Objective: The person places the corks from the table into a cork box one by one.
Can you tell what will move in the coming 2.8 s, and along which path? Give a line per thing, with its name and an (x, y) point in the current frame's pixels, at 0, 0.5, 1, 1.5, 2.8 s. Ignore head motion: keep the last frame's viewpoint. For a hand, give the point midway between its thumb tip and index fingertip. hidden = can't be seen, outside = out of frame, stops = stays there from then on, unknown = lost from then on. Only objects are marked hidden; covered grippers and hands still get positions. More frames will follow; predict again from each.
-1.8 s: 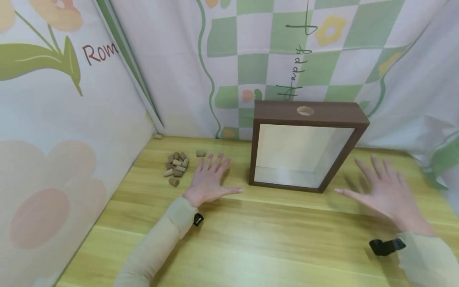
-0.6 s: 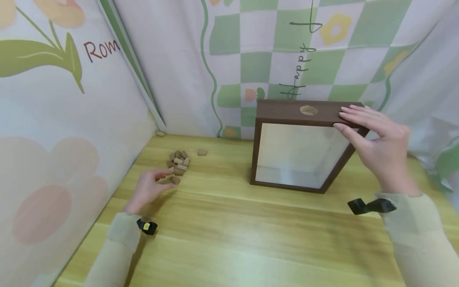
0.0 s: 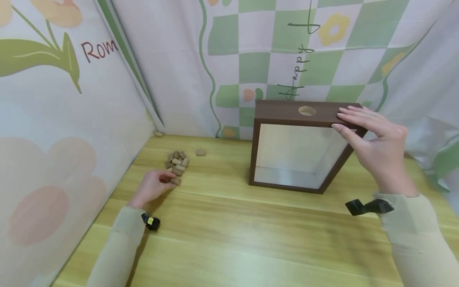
brown cork: (176, 181) (189, 164) (223, 129) (274, 106) (264, 165)
left hand: (185, 181) (200, 163) (231, 130) (281, 105) (304, 92)

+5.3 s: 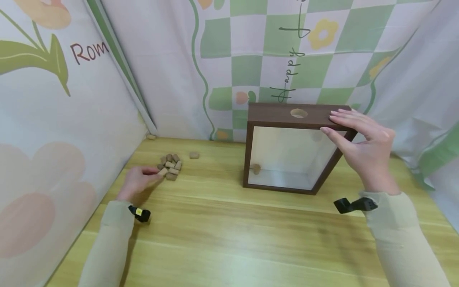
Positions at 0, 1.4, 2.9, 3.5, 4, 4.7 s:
light tan cork: (163, 171) (274, 114) (262, 173) stops
left hand: (170, 173) (279, 112) (249, 96) (192, 116) (172, 146) (170, 162)

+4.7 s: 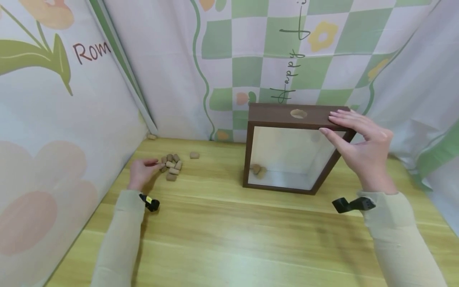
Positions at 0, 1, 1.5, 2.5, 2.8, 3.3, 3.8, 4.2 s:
dark brown cork: (163, 167) (171, 155) (191, 137) (253, 107) (278, 106) (302, 103) (300, 108) (286, 159)
left hand: (170, 162) (181, 150) (202, 136) (261, 106) (286, 105) (308, 99) stops

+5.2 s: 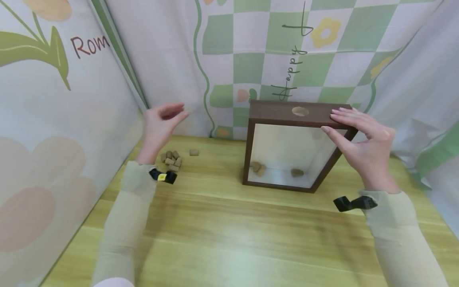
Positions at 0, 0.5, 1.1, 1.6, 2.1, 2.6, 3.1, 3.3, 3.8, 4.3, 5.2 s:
tan cork: (164, 157) (164, 157) (163, 156) (162, 158) (161, 158) (162, 159) (170, 139) (183, 132) (214, 118) (254, 108) (304, 106)
left hand: (196, 108) (171, 141) (172, 153) (171, 156) (170, 157) (171, 156) (182, 138) (192, 131) (222, 117) (260, 109) (311, 101)

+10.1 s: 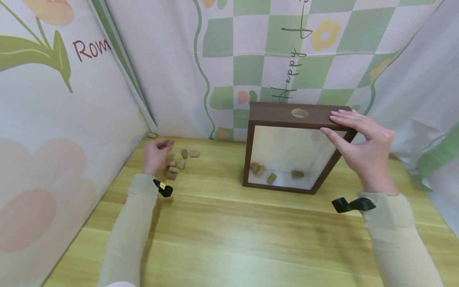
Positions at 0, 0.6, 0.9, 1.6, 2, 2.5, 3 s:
brown cork: (171, 143) (189, 130) (200, 127) (230, 109) (258, 99) (290, 97) (301, 107)
left hand: (180, 143) (198, 130) (208, 128) (236, 111) (262, 101) (296, 94) (310, 100)

